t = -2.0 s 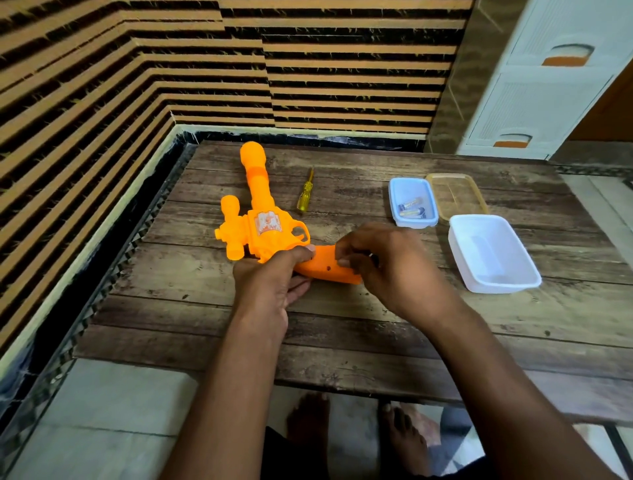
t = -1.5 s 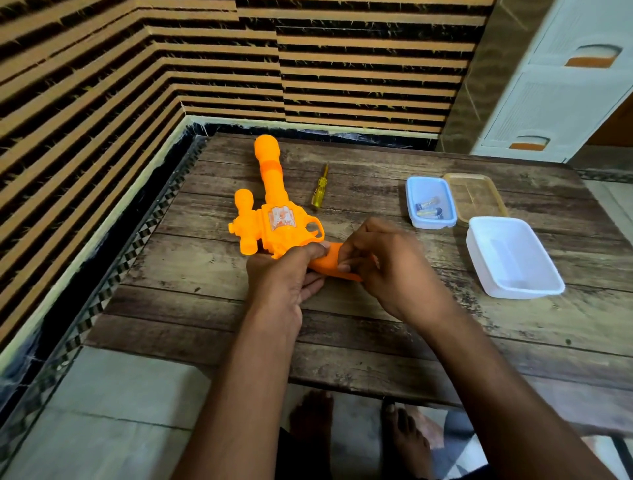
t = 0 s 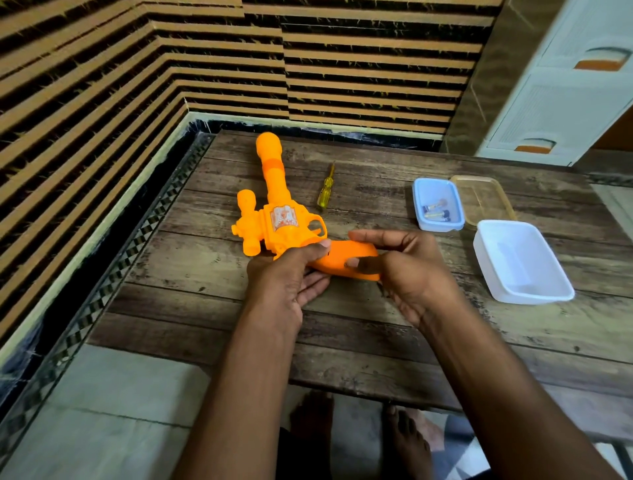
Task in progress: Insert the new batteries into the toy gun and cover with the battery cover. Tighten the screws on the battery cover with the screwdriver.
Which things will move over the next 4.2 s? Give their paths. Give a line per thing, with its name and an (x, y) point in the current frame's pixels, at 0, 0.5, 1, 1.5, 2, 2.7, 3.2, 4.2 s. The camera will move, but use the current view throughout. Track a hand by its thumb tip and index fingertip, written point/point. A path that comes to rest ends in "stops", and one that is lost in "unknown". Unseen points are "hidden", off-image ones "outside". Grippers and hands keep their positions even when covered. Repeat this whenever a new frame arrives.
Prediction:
orange toy gun: (286, 221) (277, 216) (271, 212) (281, 217) (295, 217) stops
yellow screwdriver: (326, 189) (326, 189) (328, 186) (368, 203) (398, 219) (387, 221) (383, 221) (372, 228)
left hand: (329, 244)/(311, 244) (321, 236)/(300, 233) (310, 230)/(285, 229) (325, 239)/(308, 228) (347, 247)/(321, 228) (349, 245)/(315, 225) (349, 247)/(316, 225) (345, 238)/(316, 228)
right hand: (346, 264)/(349, 235) (337, 251)/(338, 230) (319, 205)/(321, 195) (394, 191)/(391, 187) (413, 196)/(427, 168) (401, 201)/(412, 176) (394, 202)/(402, 178) (382, 210)/(370, 187)

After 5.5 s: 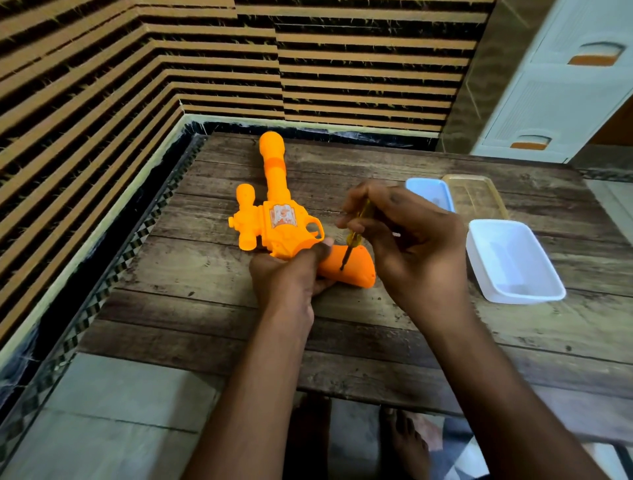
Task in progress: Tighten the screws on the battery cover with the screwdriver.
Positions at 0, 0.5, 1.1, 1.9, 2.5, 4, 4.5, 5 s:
right hand: (361, 218)/(354, 203) (361, 208)/(354, 188) (349, 205)/(358, 201) (372, 217)/(353, 197) (347, 212)/(350, 196) (358, 212)/(360, 203) (360, 212)/(356, 192) (357, 218)/(355, 203)

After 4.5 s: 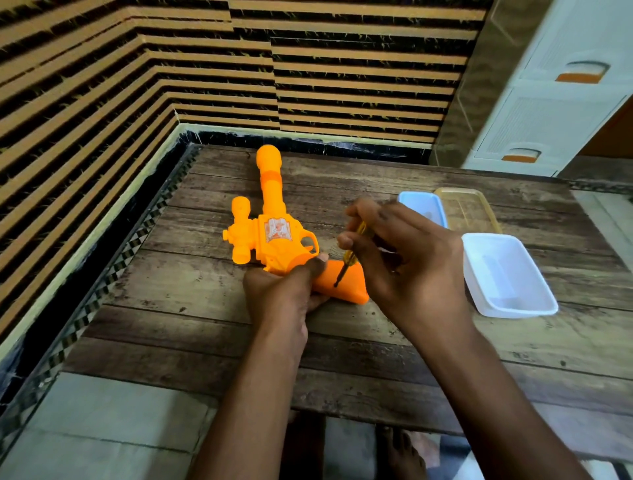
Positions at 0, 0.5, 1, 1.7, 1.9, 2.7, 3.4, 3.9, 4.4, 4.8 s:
orange toy gun: (279, 234) (279, 233) (279, 233) (279, 234) (279, 234) (279, 233) (279, 232) (280, 233) (279, 234) (265, 241)
yellow screwdriver: (352, 251) (355, 253) (347, 245) (355, 251) (354, 252) (353, 252) (357, 248) (355, 250) (350, 248) (357, 233)
left hand: (328, 257)/(305, 243) (329, 255)/(297, 243) (326, 258)/(302, 243) (329, 256)/(302, 243) (328, 255)/(301, 241) (328, 256)/(304, 242) (328, 255)/(304, 242) (328, 256)/(304, 242) (327, 255)/(299, 244) (301, 253)/(274, 259)
right hand: (356, 232)/(351, 211) (352, 237)/(350, 222) (338, 239)/(347, 210) (367, 231)/(360, 210) (357, 233)/(363, 219) (358, 239)/(350, 219) (359, 231)/(363, 211) (352, 229)/(360, 218) (347, 230)/(357, 219) (363, 228)/(360, 224)

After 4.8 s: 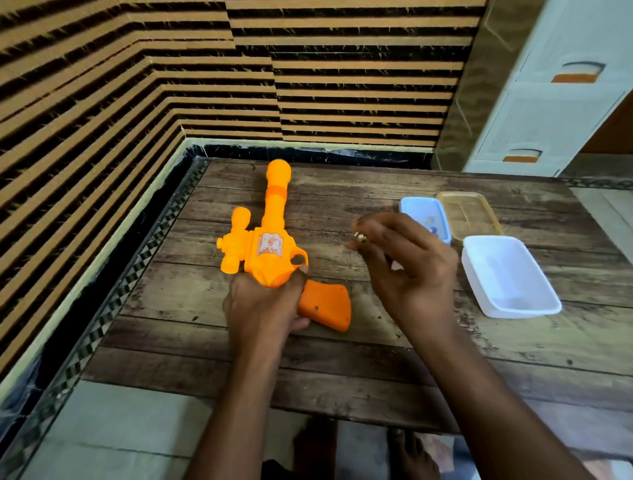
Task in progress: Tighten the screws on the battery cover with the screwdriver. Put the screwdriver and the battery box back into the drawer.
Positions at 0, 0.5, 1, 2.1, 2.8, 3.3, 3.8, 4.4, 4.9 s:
orange toy gun: (272, 249) (268, 256) (258, 254) stops
white plastic container: (509, 276) (509, 276) (509, 276) (462, 297) (442, 295) (451, 300) (443, 297) (436, 271) (438, 276)
translucent beige lid: (470, 215) (470, 215) (470, 215) (470, 215) (486, 257) (443, 283) (437, 291) (423, 265) (429, 270)
left hand: (306, 259)/(281, 266) (293, 270)/(244, 279) (332, 250)/(326, 254) (433, 293)/(433, 286) (413, 284)/(412, 280) (410, 264)/(422, 286) (419, 267)/(417, 287) (407, 229)/(419, 262) (394, 214)/(390, 257)
right hand: (365, 233)/(362, 229) (354, 271)/(339, 264) (409, 251)/(389, 240) (500, 268)/(484, 253) (467, 272)/(508, 253) (438, 282)/(470, 254) (464, 297)/(476, 284) (487, 216)/(481, 265) (489, 227)/(475, 272)

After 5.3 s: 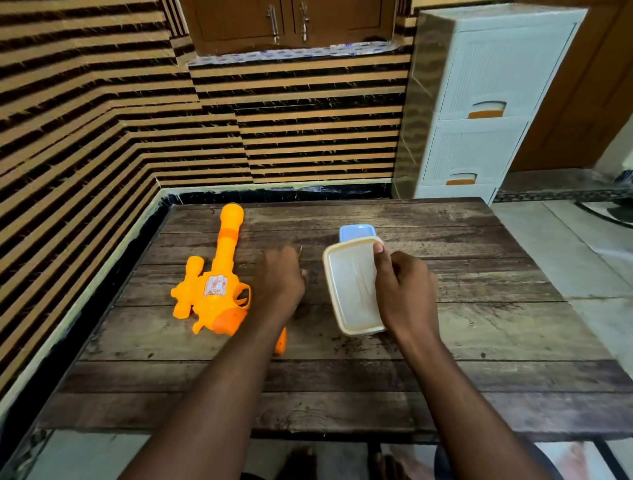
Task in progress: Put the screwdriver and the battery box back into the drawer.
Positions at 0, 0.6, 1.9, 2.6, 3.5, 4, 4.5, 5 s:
yellow screwdriver: (299, 257) (298, 257) (282, 146) outside outside outside outside outside
white plastic container: (356, 288) (364, 277) (331, 137) outside outside outside outside outside
translucent beige lid: (356, 285) (364, 274) (331, 132) outside outside outside outside outside
small blue battery box: (357, 235) hidden (385, 125) hidden hidden outside outside outside
left hand: (303, 267)/(290, 261) (304, 246)/(326, 279) (309, 116)/(309, 131) outside outside outside outside outside
right hand: (383, 242)/(385, 285) (399, 236)/(384, 256) (405, 131)/(415, 138) outside unknown

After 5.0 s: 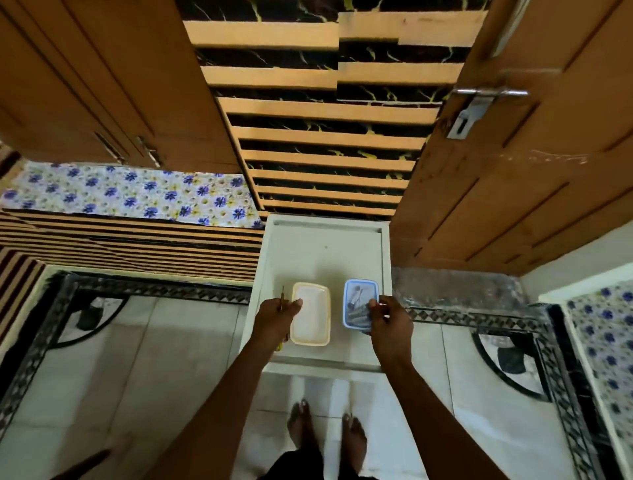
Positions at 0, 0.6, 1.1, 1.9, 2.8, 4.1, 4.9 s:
yellow screwdriver: (282, 317) (271, 293) (276, 309) (276, 309) (276, 309) (276, 309) hidden
white plastic container: (311, 316) (307, 309) (307, 309) (307, 309) (307, 309) (310, 368) (309, 371)
translucent beige lid: (311, 314) (307, 307) (307, 307) (307, 307) (307, 307) (311, 368) (309, 370)
small blue battery box: (360, 304) (354, 306) (355, 307) (355, 307) (355, 307) (360, 376) (343, 376)
white drawer flap with orange handle: hidden hidden hidden (325, 371) (306, 416) (318, 426) (318, 426)
left hand: (300, 300)/(295, 316) (276, 303)/(271, 296) (271, 321)/(263, 308) (259, 359)/(253, 337) (261, 362)/(252, 340) (290, 381)/(288, 363) (296, 388)/(296, 379)
right hand: (372, 299)/(372, 302) (369, 309)/(370, 321) (357, 346)/(371, 339) (311, 406)/(309, 373) (319, 442)/(310, 430) (375, 392)/(379, 389) (352, 388)/(355, 385)

